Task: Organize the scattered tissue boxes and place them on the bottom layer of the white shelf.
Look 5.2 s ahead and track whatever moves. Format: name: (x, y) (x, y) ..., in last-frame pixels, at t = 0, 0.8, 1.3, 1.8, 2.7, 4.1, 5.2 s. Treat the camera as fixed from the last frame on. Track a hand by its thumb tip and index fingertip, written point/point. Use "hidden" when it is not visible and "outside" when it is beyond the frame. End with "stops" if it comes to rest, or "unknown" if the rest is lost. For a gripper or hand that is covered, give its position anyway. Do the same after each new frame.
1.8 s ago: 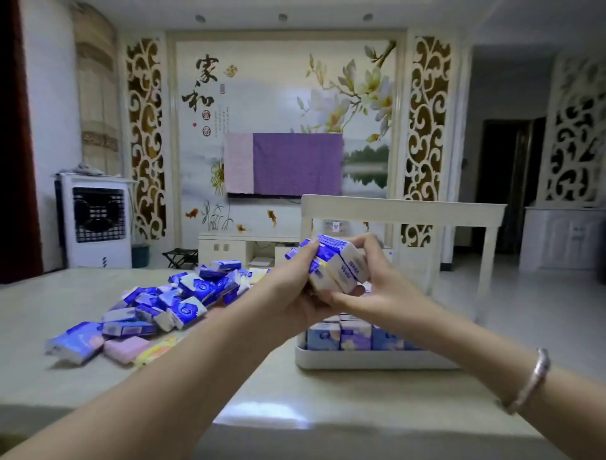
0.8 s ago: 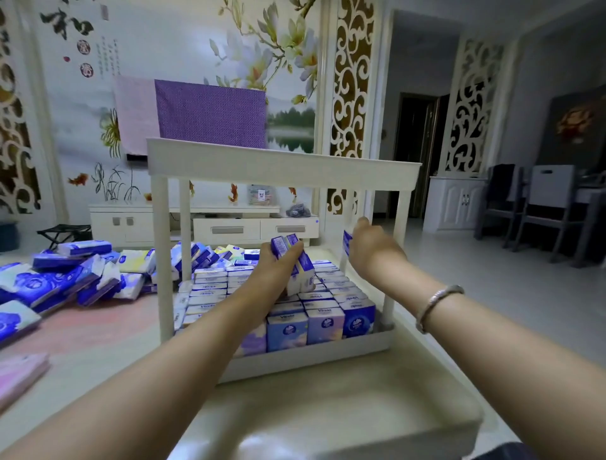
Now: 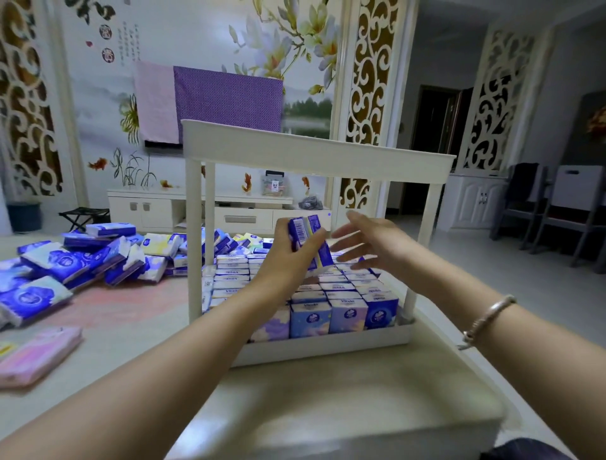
dark blue tissue pack: (304, 239) (239, 314) (236, 310) (241, 321) (222, 326) stops
yellow and blue tissue pack: (321, 243) (283, 312) (269, 320) (264, 324) stops
bunch of blue tissue packs: hidden hidden hidden hidden outside outside (320, 315)
yellow and blue tissue pack: hidden hidden hidden hidden hidden (4, 187) (375, 311)
green and blue tissue pack: hidden hidden hidden hidden hidden outside (419, 295)
left hand: (322, 227)/(309, 220) (249, 329)/(259, 289) (236, 331)/(232, 296) (241, 334)/(239, 292) outside (1, 233)/(31, 220) (306, 298)/(331, 282)
right hand: (345, 211)/(332, 236) (291, 296)/(285, 283) (280, 301)/(283, 291) (271, 311)/(260, 291) (70, 307)/(67, 295) (16, 211)/outside (390, 313)/(391, 299)

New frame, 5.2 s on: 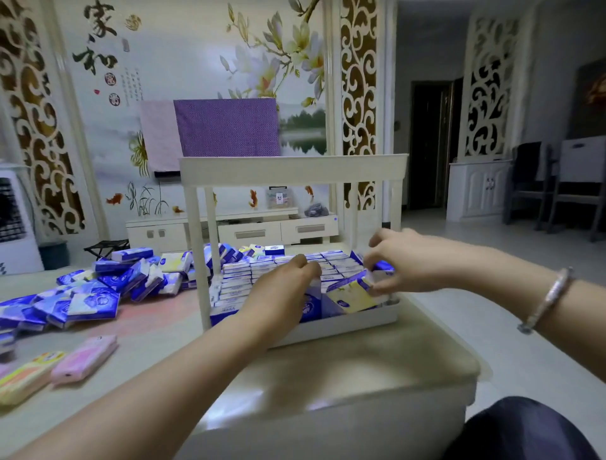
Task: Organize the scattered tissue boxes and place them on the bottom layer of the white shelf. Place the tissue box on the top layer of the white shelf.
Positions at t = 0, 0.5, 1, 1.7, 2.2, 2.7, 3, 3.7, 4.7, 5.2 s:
yellow and blue tissue pack: (354, 293) (352, 298) (338, 297) (340, 296) (338, 300) (338, 300) (338, 300) hidden hidden hidden
green and blue tissue pack: (381, 272) (339, 268) (380, 275) (366, 290) (364, 292) (345, 300) hidden hidden hidden hidden
stack of blue tissue packs: hidden hidden hidden hidden hidden (80, 307) (80, 307) (98, 299) (55, 99) (218, 139)
left hand: (297, 289)/(317, 274) (341, 288)/(339, 262) (329, 287)/(337, 272) (347, 298)/(342, 267) (337, 293)/(334, 266) (160, 309)/(177, 303) (32, 346)/(51, 334) (103, 314)/(88, 298) (93, 115)/(66, 79) (210, 149)/(217, 139)
right hand: (362, 292)/(365, 281) (341, 267)/(340, 259) (393, 271)/(374, 264) (360, 274)/(360, 241) (361, 262)/(367, 259) (198, 294)/(186, 273) (109, 322)/(103, 309) (129, 275)/(150, 265) (48, 103)/(60, 95) (208, 144)/(216, 131)

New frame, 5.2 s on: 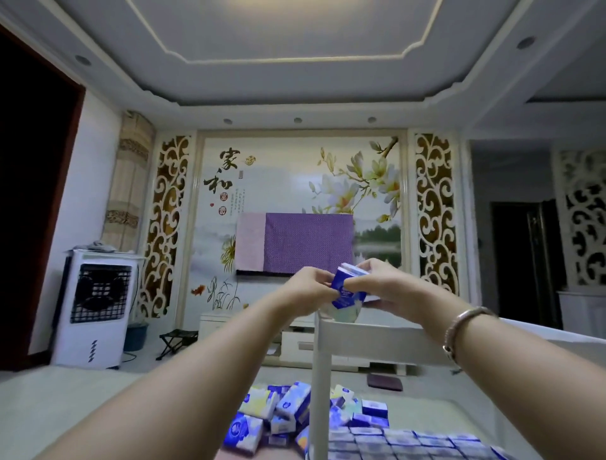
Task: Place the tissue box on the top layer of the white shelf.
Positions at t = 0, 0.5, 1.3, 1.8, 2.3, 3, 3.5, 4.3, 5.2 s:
stack of blue tissue packs: (347, 287) (347, 302) (343, 299) stops
stack of blue tissue packs: hidden hidden hidden (133, 458) (147, 459) outside (139, 442) (279, 239) (352, 309)
left hand: (340, 299)/(343, 284) (346, 305)/(339, 297) (263, 316)/(272, 299) (80, 453)/(92, 435) (157, 450)/(139, 442) (144, 452)/(139, 434) (150, 421)/(141, 414) (283, 234)/(267, 225) (333, 329)/(340, 313)
right hand: (339, 293)/(345, 278) (359, 325)/(358, 316) (292, 286)/(271, 267) (167, 442)/(171, 430) (160, 433)/(202, 404) outside/(201, 412) outside/(207, 432) (274, 232)/(261, 256) (357, 339)/(348, 336)

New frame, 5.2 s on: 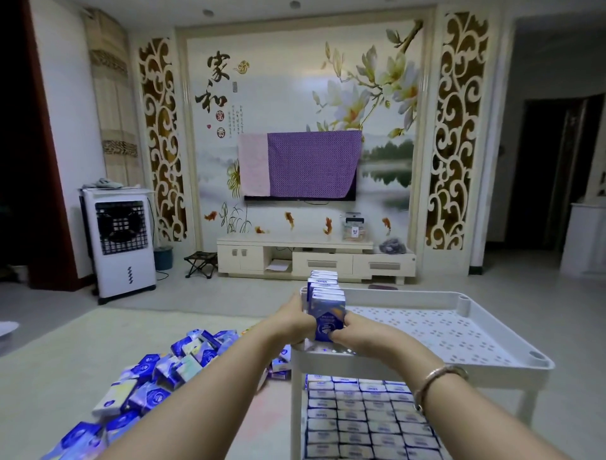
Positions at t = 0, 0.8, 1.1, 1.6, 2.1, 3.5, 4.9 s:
stack of blue tissue packs: hidden outside outside (77, 453) (94, 431) (328, 286) (329, 327)
left hand: (309, 331)/(317, 311) (292, 327)/(285, 296) (175, 373)/(192, 349) outside/(79, 437) (100, 440)/(87, 419) (351, 286)/(322, 277) (319, 342)/(337, 308)
right hand: (331, 337)/(326, 326) (346, 307)/(356, 273) (230, 334)/(217, 305) (152, 418)/(153, 393) (118, 430)/(135, 409) (334, 321)/(308, 289) (335, 275)/(309, 305)

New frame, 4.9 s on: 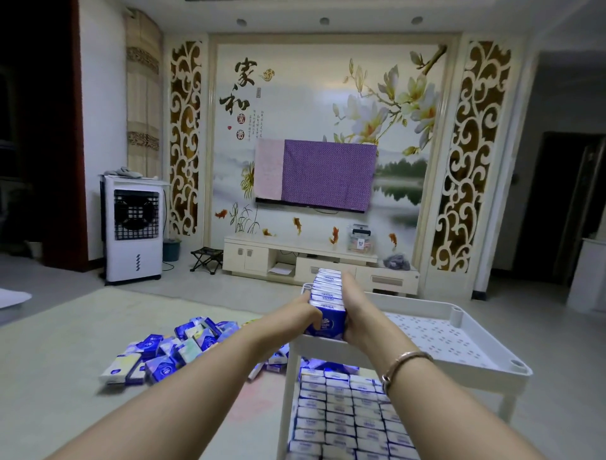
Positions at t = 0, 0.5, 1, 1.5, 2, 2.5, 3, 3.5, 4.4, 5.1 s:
stack of blue tissue packs: hidden hidden (190, 364) (212, 362) (206, 366) (189, 367) (233, 317) (370, 283) (369, 298) (356, 299)
left hand: (317, 327)/(336, 301) (275, 315)/(287, 297) (133, 369)/(144, 348) (170, 383)/(159, 356) (163, 379)/(168, 352) (186, 348)/(173, 334) (220, 328)/(223, 315) (338, 276)/(313, 254) (345, 276)/(345, 268) (336, 279)/(334, 280)
right hand: (338, 272)/(310, 297) (296, 273)/(311, 248) (202, 357)/(209, 335) (205, 373)/(217, 352) (199, 375)/(205, 361) (174, 385)/(193, 342) (214, 342)/(220, 275) (367, 252)/(370, 261) (373, 304)/(370, 284) (362, 312)/(365, 318)

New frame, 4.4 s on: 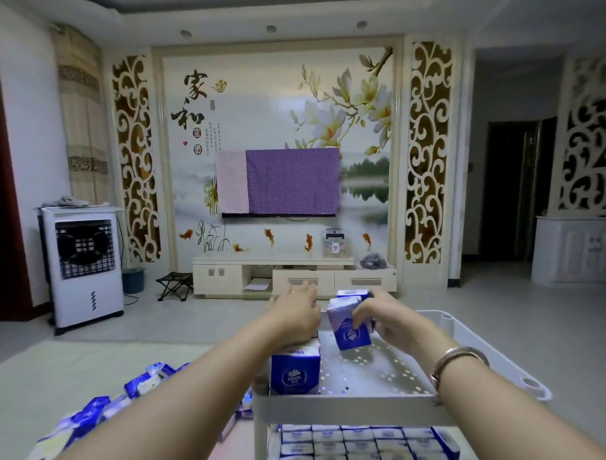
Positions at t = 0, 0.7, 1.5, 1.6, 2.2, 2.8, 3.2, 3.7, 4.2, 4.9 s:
stack of blue tissue packs: (348, 322) (334, 323) (332, 312) stops
stack of green and blue tissue packs: (152, 415) (152, 415) (152, 415) (152, 415) (155, 417) (171, 424) (171, 452) (165, 376) (228, 299) (372, 325)
left hand: (317, 299)/(317, 288) (308, 303)/(306, 303) (173, 337)/(196, 323) (125, 369)/(154, 352) (130, 435)/(142, 401) (154, 440)/(154, 402) outside/(155, 432) (130, 380)/(129, 376) (222, 333)/(210, 294) (311, 304)/(309, 285)
right hand: (354, 327)/(348, 303) (343, 338)/(347, 343) (211, 299)/(213, 274) (156, 334)/(165, 305) (194, 433)/(199, 392) (203, 434)/(211, 401) (198, 448)/(203, 410) (134, 403)/(136, 379) (231, 313)/(225, 294) (374, 336)/(372, 316)

